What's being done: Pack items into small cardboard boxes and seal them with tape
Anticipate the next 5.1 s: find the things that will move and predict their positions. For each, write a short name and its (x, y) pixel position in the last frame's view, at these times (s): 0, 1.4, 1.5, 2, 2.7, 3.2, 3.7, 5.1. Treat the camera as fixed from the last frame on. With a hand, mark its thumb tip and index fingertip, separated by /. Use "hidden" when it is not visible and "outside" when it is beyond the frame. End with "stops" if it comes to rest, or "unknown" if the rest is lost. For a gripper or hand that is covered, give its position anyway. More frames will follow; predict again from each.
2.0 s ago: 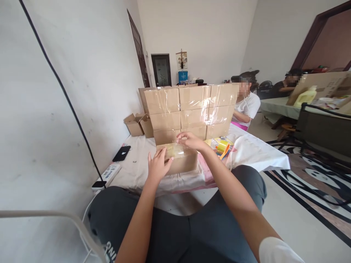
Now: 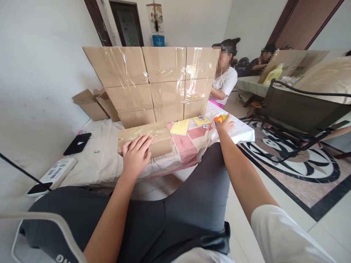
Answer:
small white sticker: hidden hidden hidden hidden (205, 127) (191, 130) (173, 141) (170, 147)

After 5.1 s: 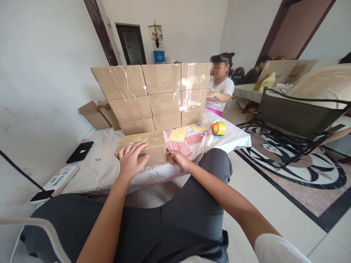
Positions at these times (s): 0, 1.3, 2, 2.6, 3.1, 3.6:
small cardboard box: (143, 149) (140, 149) (140, 154) (187, 130) (229, 111) (207, 104)
small white sticker: (167, 153) hidden (162, 159) stops
left hand: (147, 154)/(148, 145) (139, 152)/(142, 147) (134, 153)/(138, 152) (124, 156)/(124, 147) (133, 151)/(132, 153) (95, 131)/(104, 133)
right hand: (169, 150)/(166, 153) (165, 166)/(161, 151) (157, 176)/(167, 144) (195, 152)/(211, 133) (226, 126)/(244, 120) unknown

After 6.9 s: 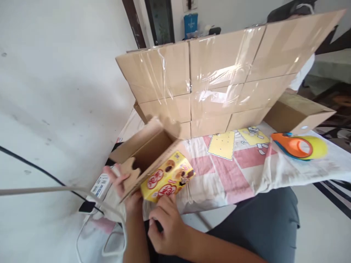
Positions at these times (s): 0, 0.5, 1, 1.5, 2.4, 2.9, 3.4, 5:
small cardboard box: (145, 155) (196, 153) (190, 151) (190, 153) (188, 165) (198, 170) (214, 178) (195, 163)
yellow snack box: (167, 179) (194, 178) (202, 184) (342, 131) (195, 155) (199, 156) (199, 156) hidden
left hand: (143, 182)/(130, 170) (170, 162)/(171, 158) (172, 157)/(171, 143) (161, 153)/(159, 154) (168, 160)/(162, 161) unknown
right hand: (153, 225)/(151, 226) (182, 205)/(179, 207) (195, 193)/(190, 174) (303, 160)/(342, 127) (193, 159)/(186, 151) (262, 151)/(252, 138) (275, 186)/(246, 154) (230, 158)/(224, 152)

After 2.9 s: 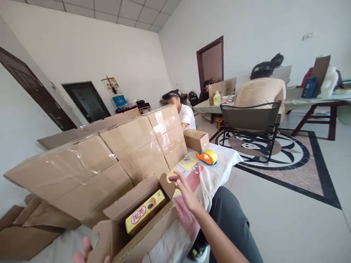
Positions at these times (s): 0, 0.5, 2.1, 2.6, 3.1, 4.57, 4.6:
small cardboard box: (143, 233) (158, 231) (147, 227) (150, 228) (151, 224) stops
right hand: (176, 179)/(171, 172) (185, 202)/(167, 189) (167, 197)/(163, 194) (167, 196)/(163, 195) (167, 196)/(162, 193) (204, 152)/(203, 154) (204, 152)/(204, 154)

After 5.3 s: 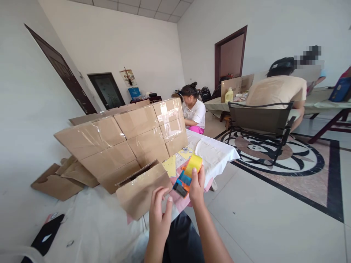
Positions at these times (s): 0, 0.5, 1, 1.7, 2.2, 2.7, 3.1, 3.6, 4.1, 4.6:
orange and blue tape dispenser with yellow roll: (188, 175) (178, 186) (188, 186) (185, 187) (188, 193) (233, 209) (189, 164) (187, 169) stops
strip of clear tape: hidden hidden (185, 221) (181, 222) (184, 224) (175, 221) (168, 218) (162, 216) (166, 205) (137, 178)
left hand: (169, 198)/(170, 190) (175, 196)/(178, 200) (182, 217)/(186, 227) (180, 211)/(179, 229) (186, 216)/(185, 225) (179, 212)/(179, 221) (165, 209)/(167, 208) (158, 216)/(163, 209) (121, 204)/(119, 190) (130, 189)/(126, 175)
right hand: (195, 169)/(191, 165) (182, 181)/(177, 187) (194, 174)/(190, 180) (187, 172)/(185, 179) (190, 171)/(187, 179) (242, 179)/(230, 175) (189, 150)/(190, 156) (160, 208)/(158, 204) (152, 204)/(158, 200) (137, 176)/(138, 173)

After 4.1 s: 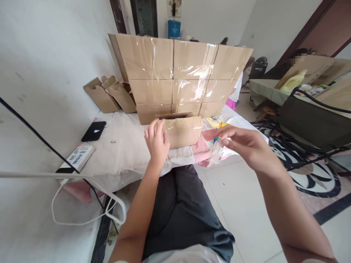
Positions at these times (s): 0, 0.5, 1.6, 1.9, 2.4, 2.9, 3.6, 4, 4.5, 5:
orange and blue tape dispenser with yellow roll: (218, 137) (218, 137) (222, 134) (226, 128) (238, 119) (239, 124) stops
small white sticker: hidden hidden hidden hidden hidden (218, 129) (205, 134) (197, 138) hidden hidden
strip of clear tape: (218, 150) (179, 120) (185, 124) stops
left hand: (165, 133)/(165, 122) (170, 126)/(169, 113) (185, 129)/(188, 124) (182, 132)/(188, 125) (182, 131)/(188, 125) (183, 131)/(188, 125) (179, 135)/(183, 132) (179, 135)/(182, 134) (179, 135)/(181, 133) (177, 137)/(181, 138)
right hand: (220, 141)/(219, 142) (185, 117)/(184, 116) (224, 127)/(230, 128) (224, 129)/(234, 124) (229, 123)/(233, 117) (219, 130)/(217, 128) (208, 133)/(207, 134) (196, 139)/(196, 139) (194, 152)/(194, 137) (188, 158)/(196, 141)

